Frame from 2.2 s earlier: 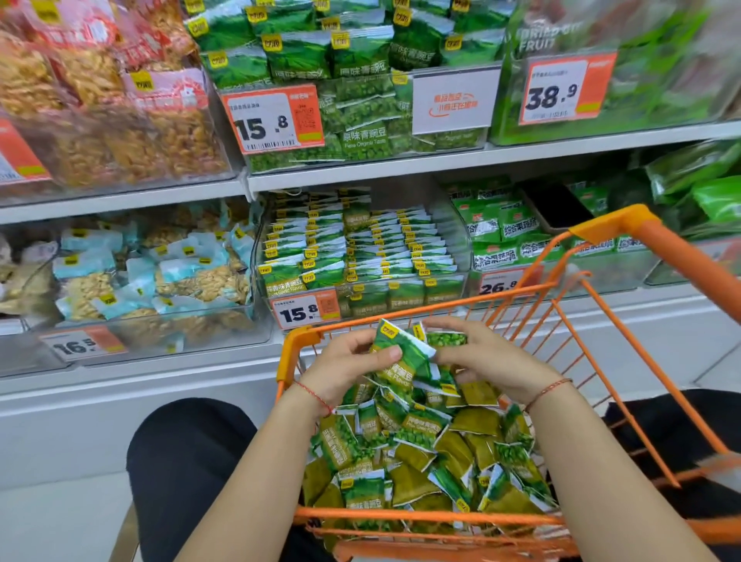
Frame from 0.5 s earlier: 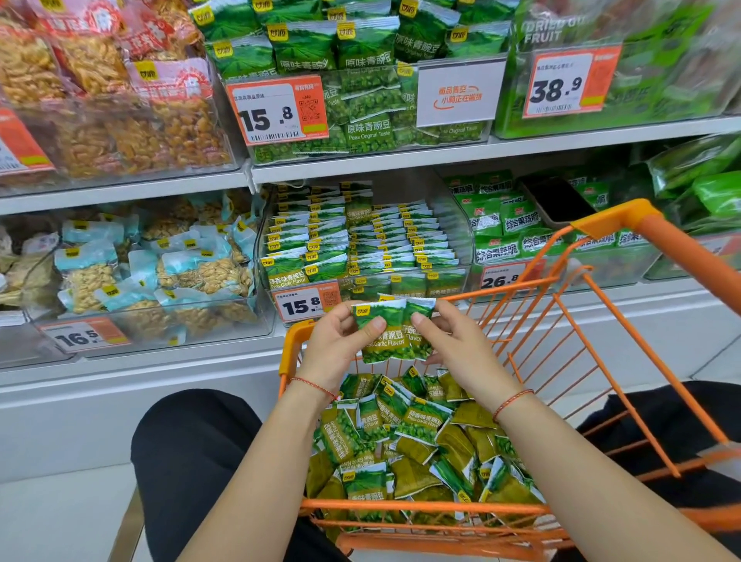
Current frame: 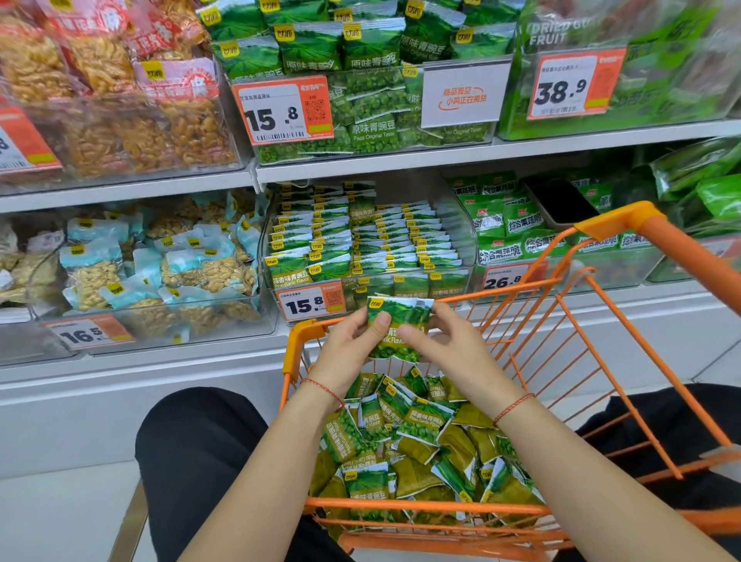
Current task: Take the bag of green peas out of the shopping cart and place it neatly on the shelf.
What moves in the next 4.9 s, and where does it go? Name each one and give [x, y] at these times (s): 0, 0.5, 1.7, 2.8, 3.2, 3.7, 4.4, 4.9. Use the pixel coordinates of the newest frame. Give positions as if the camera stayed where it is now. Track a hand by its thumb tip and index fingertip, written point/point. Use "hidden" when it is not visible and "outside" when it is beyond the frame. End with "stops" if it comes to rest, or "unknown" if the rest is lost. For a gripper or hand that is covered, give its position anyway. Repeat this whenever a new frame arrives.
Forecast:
bunch of green pea packets: [397, 326] [380, 241] [364, 212] [366, 215] stops
bunch of green pea packets: hidden hidden hidden hidden hidden hidden [368, 483] [370, 464]
left hand: [397, 309]/[388, 323] [377, 236]/[373, 259] [312, 238]/[314, 244] [312, 238]/[316, 238] [314, 235]/[313, 215] [375, 344]/[374, 349] [382, 490]/[392, 456] [390, 458]/[387, 439]
right hand: [401, 321]/[417, 295] [373, 258]/[384, 242] [357, 222]/[373, 224] [361, 218]/[377, 202] [385, 215]/[401, 197] [403, 321]/[413, 333] [469, 447]/[431, 428] [467, 456]/[453, 433]

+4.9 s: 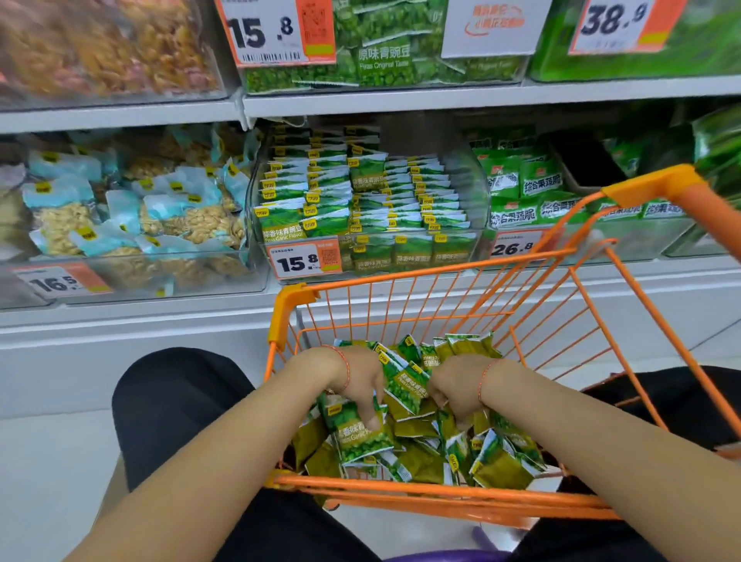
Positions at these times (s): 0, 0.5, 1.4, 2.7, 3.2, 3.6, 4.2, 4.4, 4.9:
bunch of green pea packets: [361, 429] [412, 287] [395, 257] [424, 296] [440, 272] [449, 285] [416, 303] [412, 295] [419, 305]
left hand: [382, 425]/[379, 404] [399, 279]/[385, 278] [338, 256]/[359, 242] [393, 277]/[387, 273] [412, 293]/[419, 291] [442, 296]/[440, 293] [416, 322]/[412, 282] [407, 295]/[389, 284] [401, 290]/[415, 298]
right hand: [460, 425]/[446, 401] [442, 271]/[436, 276] [459, 291]/[435, 262] [461, 283]/[449, 288] [462, 268]/[467, 254] [461, 262]/[452, 259] [427, 290]/[436, 282] [430, 280]/[435, 274] [427, 291]/[435, 275]

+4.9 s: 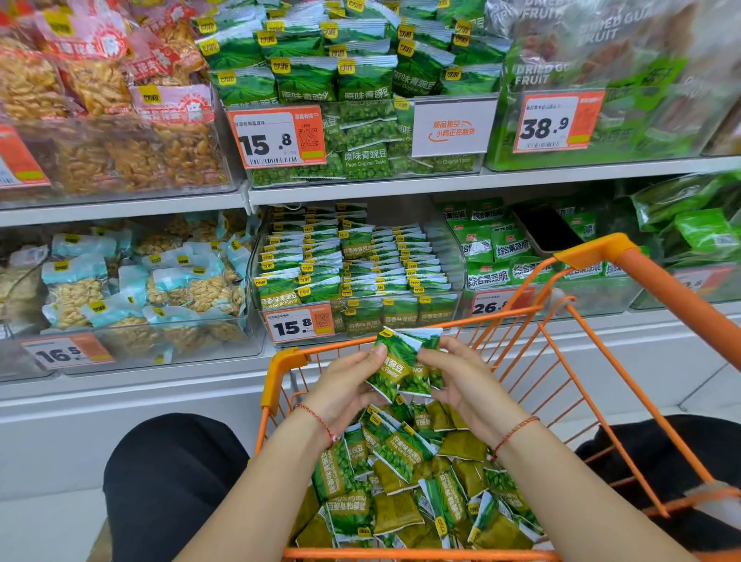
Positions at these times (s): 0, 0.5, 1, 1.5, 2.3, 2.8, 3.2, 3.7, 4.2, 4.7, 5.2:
bunch of green pea packets: [404, 364] [396, 356] [396, 353] [394, 312] [359, 247] [360, 256] stops
left hand: [388, 350]/[401, 357] [376, 336]/[394, 347] [384, 336]/[385, 344] [370, 307]/[369, 314] [312, 264]/[294, 265] [312, 264]/[295, 258] [311, 264]/[295, 257] [311, 264]/[295, 258] [311, 266]/[296, 261] [357, 341]/[347, 357] [332, 469]/[331, 450]
right hand: [411, 350]/[418, 335] [400, 349]/[405, 333] [390, 365]/[409, 351] [368, 317]/[385, 305] [343, 251]/[371, 234] [363, 260]/[373, 244] [361, 252]/[372, 235] [363, 250]/[360, 250] [371, 248]/[370, 254] [401, 396]/[396, 398] [414, 465]/[381, 431]

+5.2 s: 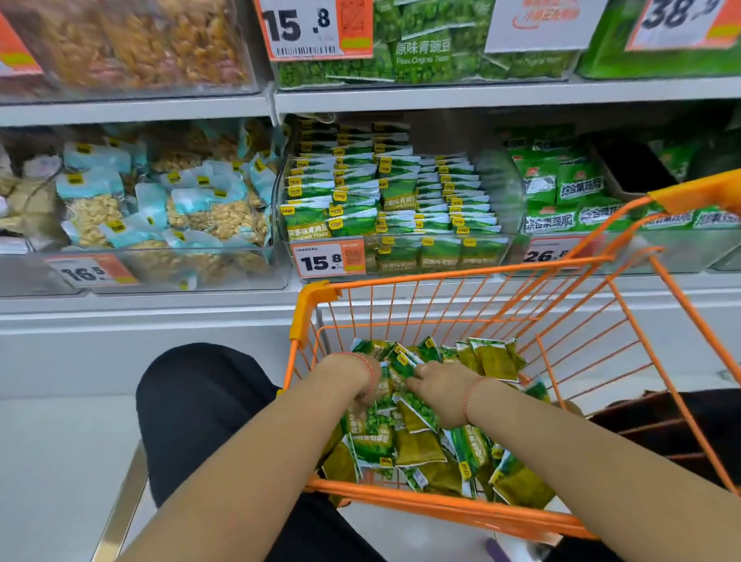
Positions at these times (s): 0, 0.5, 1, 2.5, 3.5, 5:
bunch of green pea packets: [399, 377] [423, 361] [424, 311] [511, 263] [458, 274] [435, 267]
left hand: [357, 407]/[356, 389] [418, 339]/[394, 315] [419, 304]/[427, 286] [450, 372]/[462, 357] [433, 281]/[406, 266] [395, 244]/[400, 240]
right hand: [441, 412]/[408, 376] [439, 362]/[452, 328] [446, 330]/[446, 318] [511, 246]/[508, 253] [481, 254]/[497, 244] [422, 271]/[435, 256]

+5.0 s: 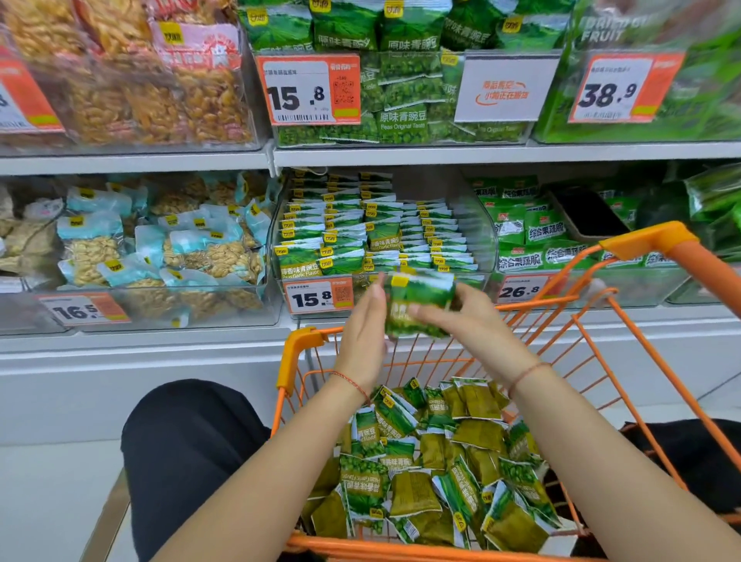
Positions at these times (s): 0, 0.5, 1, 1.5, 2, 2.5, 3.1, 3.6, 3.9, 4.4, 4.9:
bunch of green pea packets: [418, 302] [388, 238] [387, 244] [385, 251] stops
bunch of green pea packets: hidden hidden hidden hidden hidden [360, 478] [406, 410] [430, 301] [421, 309] [416, 317] [406, 312]
left hand: [381, 281]/[385, 278] [356, 286]/[359, 275] [358, 284]/[359, 273] [373, 282]/[373, 272] [333, 485]/[332, 470] [327, 504]/[335, 471] [366, 445]/[392, 430] [411, 326]/[417, 289] [387, 300]/[418, 306] [400, 311]/[398, 313] [384, 299]/[391, 303]
right hand: [407, 306]/[418, 292] [379, 237]/[412, 209] [380, 240]/[406, 215] [406, 238]/[417, 220] [394, 454]/[398, 424] [361, 487]/[381, 465] [430, 400]/[436, 391] [443, 310]/[453, 287] [449, 303]/[441, 297] [434, 327]/[436, 316] [445, 333]/[433, 315]

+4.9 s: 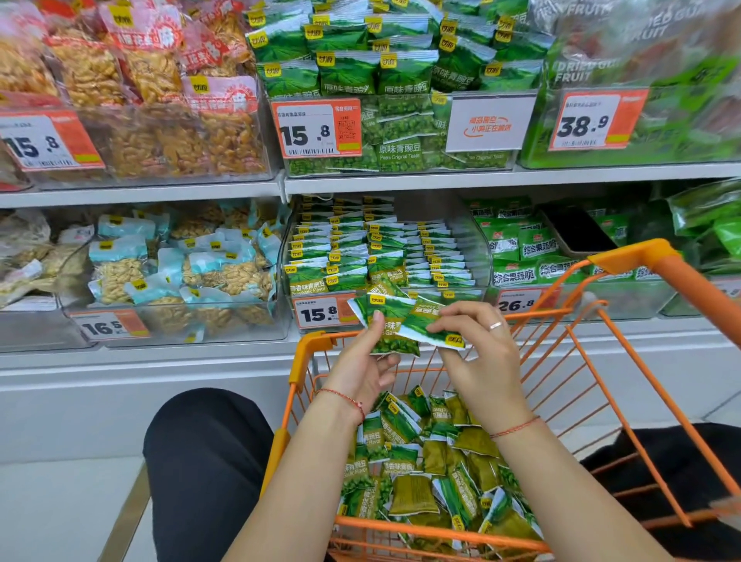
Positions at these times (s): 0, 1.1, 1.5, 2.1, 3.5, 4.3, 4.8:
bunch of green pea packets: [405, 323] [409, 326] [413, 335] [415, 327] [432, 261] [410, 260] [393, 265]
left hand: [385, 312]/[392, 316] [381, 314]/[373, 316] [382, 310]/[398, 310] [390, 319]/[393, 315] [378, 243]/[380, 249] [372, 247]/[386, 239] [360, 236]/[379, 226]
right hand: [441, 342]/[429, 325] [431, 336]/[438, 316] [418, 343]/[417, 338] [433, 335]/[440, 321] [421, 262]/[449, 243] [400, 266]/[403, 249] [386, 270]/[404, 274]

